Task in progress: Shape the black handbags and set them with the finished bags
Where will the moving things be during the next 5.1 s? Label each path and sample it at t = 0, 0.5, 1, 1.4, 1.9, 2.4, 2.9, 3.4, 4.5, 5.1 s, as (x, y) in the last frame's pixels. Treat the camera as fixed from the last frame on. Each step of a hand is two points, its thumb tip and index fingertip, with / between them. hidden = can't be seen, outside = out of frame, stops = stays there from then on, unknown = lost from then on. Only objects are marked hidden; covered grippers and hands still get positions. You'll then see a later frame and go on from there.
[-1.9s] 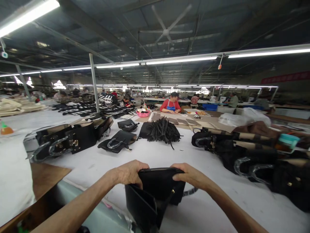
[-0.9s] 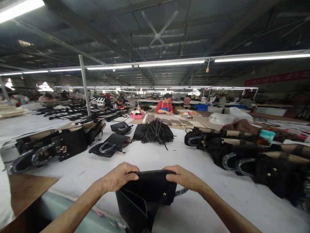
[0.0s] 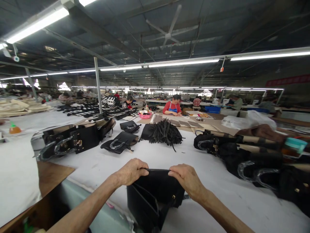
black handbag: (155, 195) (150, 199) (148, 198) (150, 202) (161, 189) (160, 193) stops
left hand: (148, 173)/(143, 178) (144, 180)/(144, 175) (137, 176)/(136, 178) (138, 176)/(139, 179) (147, 187)/(139, 167) (140, 191)/(146, 190) (146, 192)/(148, 192) (150, 188)/(149, 189) (146, 177)/(143, 191) (151, 176)/(149, 183)
right hand: (170, 170)/(174, 179) (149, 169)/(153, 173) (150, 169)/(154, 173) (143, 175)/(142, 170) (164, 166)/(167, 168) (180, 173)/(181, 175) (173, 174)/(169, 168) (162, 170)/(165, 172) (161, 169)/(167, 173) (161, 170)/(164, 174)

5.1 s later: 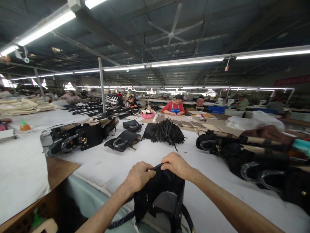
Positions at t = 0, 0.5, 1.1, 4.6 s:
left hand: (152, 173)/(151, 179) (150, 169)/(149, 175) (151, 167)/(151, 167) (79, 133)/(77, 124)

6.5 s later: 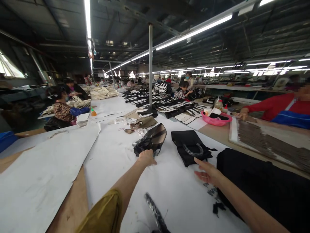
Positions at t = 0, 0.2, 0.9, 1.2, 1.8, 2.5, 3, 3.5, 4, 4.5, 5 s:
black handbag: (190, 146) (191, 147) outside hidden hidden hidden hidden hidden hidden hidden hidden
black handbag with tan lining: (159, 227) (159, 227) (159, 227) outside outside hidden hidden hidden hidden hidden hidden
black handbag with tan lining: (151, 140) (151, 145) (157, 178) stops
left hand: (156, 165)/(152, 154) (153, 165)/(151, 168) outside unknown

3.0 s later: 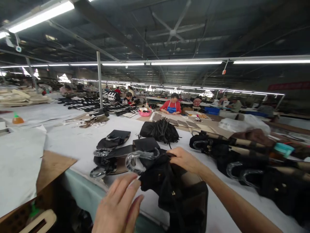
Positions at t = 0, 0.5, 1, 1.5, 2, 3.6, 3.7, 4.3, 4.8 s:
black handbag with tan lining: (174, 191) (162, 201) (172, 201) (171, 208) (178, 210) (167, 216) (167, 216) (175, 211) (176, 207)
left hand: (141, 198)/(145, 188) (154, 194)/(154, 182) (163, 204)/(163, 205) (166, 205)/(169, 208) (166, 205)/(169, 209) unknown
right hand: (170, 161)/(170, 166) (173, 184)/(172, 168) (218, 217)/(210, 222) unknown

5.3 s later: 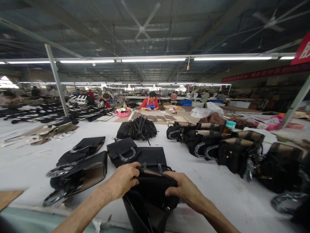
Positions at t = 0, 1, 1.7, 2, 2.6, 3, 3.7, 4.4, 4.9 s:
black handbag with tan lining: (151, 197) (153, 197) (153, 194) (154, 195) (153, 198) (153, 201) (145, 207) (126, 212) (130, 218)
left hand: (136, 182)/(135, 187) (137, 187)/(145, 178) (143, 175)/(143, 176) (145, 172)/(142, 176) (145, 174)/(143, 180) (138, 176)/(142, 174) outside/(112, 191) (101, 216)/(113, 202) (109, 201)/(129, 178)
right hand: (170, 192)/(165, 185) (169, 182)/(170, 186) (168, 175)/(172, 185) (167, 176)/(172, 186) (155, 175)/(158, 178) (149, 175)/(152, 179) (149, 170)/(154, 175) (158, 176)/(153, 180) (157, 185)/(158, 189)

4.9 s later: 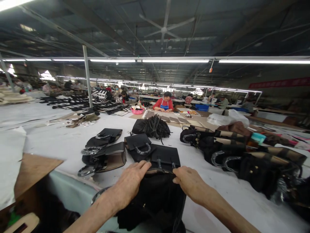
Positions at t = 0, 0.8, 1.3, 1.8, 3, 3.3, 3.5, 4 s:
left hand: (136, 181)/(152, 167) (151, 174)/(151, 178) (146, 174)/(145, 174) (149, 180)/(151, 172) (151, 173)/(152, 177) (151, 173)/(152, 178) (151, 173)/(153, 178) (132, 188)/(136, 175)
right hand: (176, 179)/(177, 183) (171, 176)/(176, 183) (170, 175)/(174, 183) (170, 173)/(174, 182) (165, 172)/(168, 177) (164, 171)/(167, 176) (160, 173)/(161, 175) (163, 170)/(166, 178)

